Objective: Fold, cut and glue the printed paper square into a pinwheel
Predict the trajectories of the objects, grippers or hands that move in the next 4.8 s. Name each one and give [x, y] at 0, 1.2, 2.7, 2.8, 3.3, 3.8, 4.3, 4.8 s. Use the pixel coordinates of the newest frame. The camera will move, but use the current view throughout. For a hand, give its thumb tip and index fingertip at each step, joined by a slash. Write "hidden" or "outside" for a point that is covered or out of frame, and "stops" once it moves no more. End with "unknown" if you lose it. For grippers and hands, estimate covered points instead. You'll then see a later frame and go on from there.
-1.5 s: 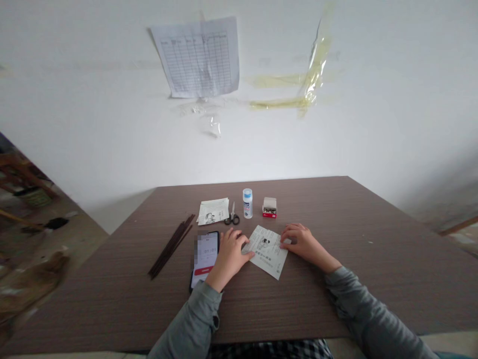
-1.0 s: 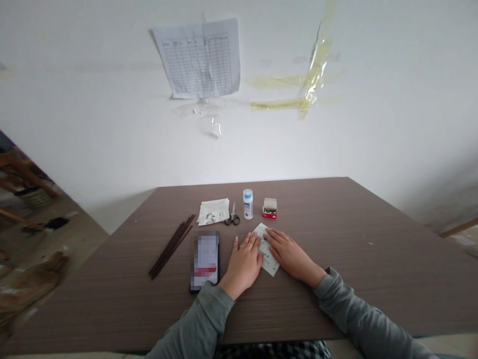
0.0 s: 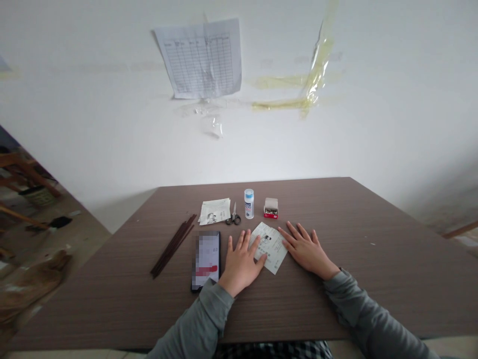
small black-handled scissors: [234, 215] [234, 215] [234, 223] [235, 224] [249, 226] [255, 233] [258, 235] [265, 234]
left hand: [259, 256]/[262, 236] [248, 238]/[244, 226] [228, 237]/[237, 236] [229, 237]/[238, 236] [242, 237]/[250, 238] [250, 248]/[256, 240] stops
right hand: [287, 242]/[275, 228] [286, 234]/[280, 231] [279, 247]/[269, 237] [281, 247]/[269, 236] [279, 247]/[269, 235] [276, 246]/[264, 234] [276, 243]/[266, 239] [278, 241]/[270, 236]

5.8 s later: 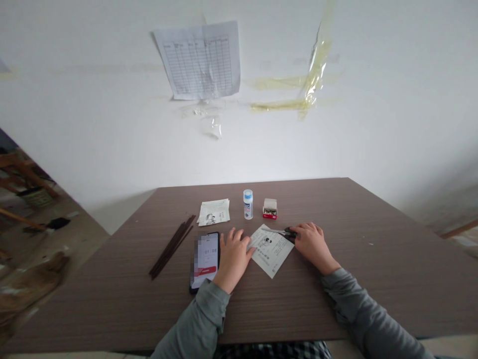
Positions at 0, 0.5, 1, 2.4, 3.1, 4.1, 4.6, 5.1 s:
printed paper square with diagonal creases: [270, 250] [270, 249] [262, 244] [268, 235] [269, 221] [268, 220] [252, 211] [248, 210]
small black-handled scissors: [283, 232] [284, 232] [286, 232] [287, 223] [303, 216] [298, 217] [285, 232] [278, 249]
left hand: [248, 248]/[251, 245] [254, 252]/[258, 243] [253, 252]/[253, 239] [250, 246]/[246, 233] [256, 236]/[250, 231] [266, 241]/[259, 242] [258, 231]/[250, 234] [255, 229]/[247, 232]
right hand: [297, 235]/[285, 232] [295, 235]/[285, 228] [296, 235]/[290, 235] [291, 231]/[287, 227] [288, 221]/[293, 222] [288, 224]/[299, 221] [281, 242]/[277, 233] [272, 255]/[273, 248]

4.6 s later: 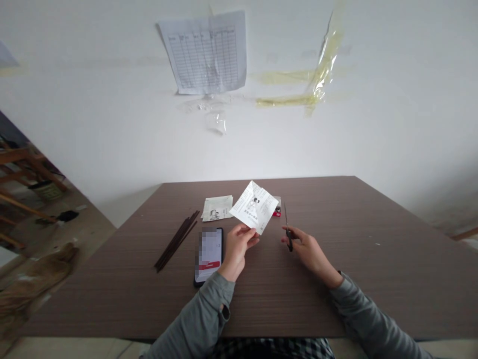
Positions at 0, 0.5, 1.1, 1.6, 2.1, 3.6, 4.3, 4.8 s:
printed paper square with diagonal creases: [255, 206] [250, 205] [248, 206] [247, 205] stops
small black-handled scissors: [288, 228] [280, 245] [272, 250] stops
right hand: [283, 238]/[280, 230] [274, 251]/[275, 245] [265, 260]/[270, 256] stops

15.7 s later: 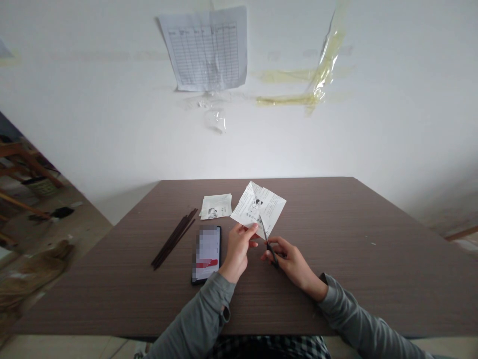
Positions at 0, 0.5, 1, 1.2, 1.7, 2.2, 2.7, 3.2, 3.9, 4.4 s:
printed paper square with diagonal creases: [258, 208] [259, 209] [258, 208] [259, 208] [259, 209] [260, 209] [256, 208] [256, 215] [260, 225] [262, 218]
small black-handled scissors: [267, 240] [267, 240] [267, 240] [267, 239] [267, 239] [267, 240] [267, 243] [286, 234] [286, 222] [286, 225]
left hand: [263, 222]/[254, 224] [263, 224]/[255, 224] [262, 223]/[254, 225] [263, 223]/[255, 224] [263, 224]/[256, 224] [262, 222]/[255, 224] [259, 219]/[252, 224] [253, 225]/[248, 228] [256, 230]/[249, 235] [259, 231]/[253, 232]
right hand: [259, 253]/[261, 248] [259, 253]/[261, 249] [259, 254]/[262, 248] [260, 253]/[263, 248] [259, 252]/[262, 249] [259, 254]/[262, 249] [260, 257]/[261, 249] [278, 235]/[279, 230] [277, 230]/[282, 222] [274, 231]/[282, 225]

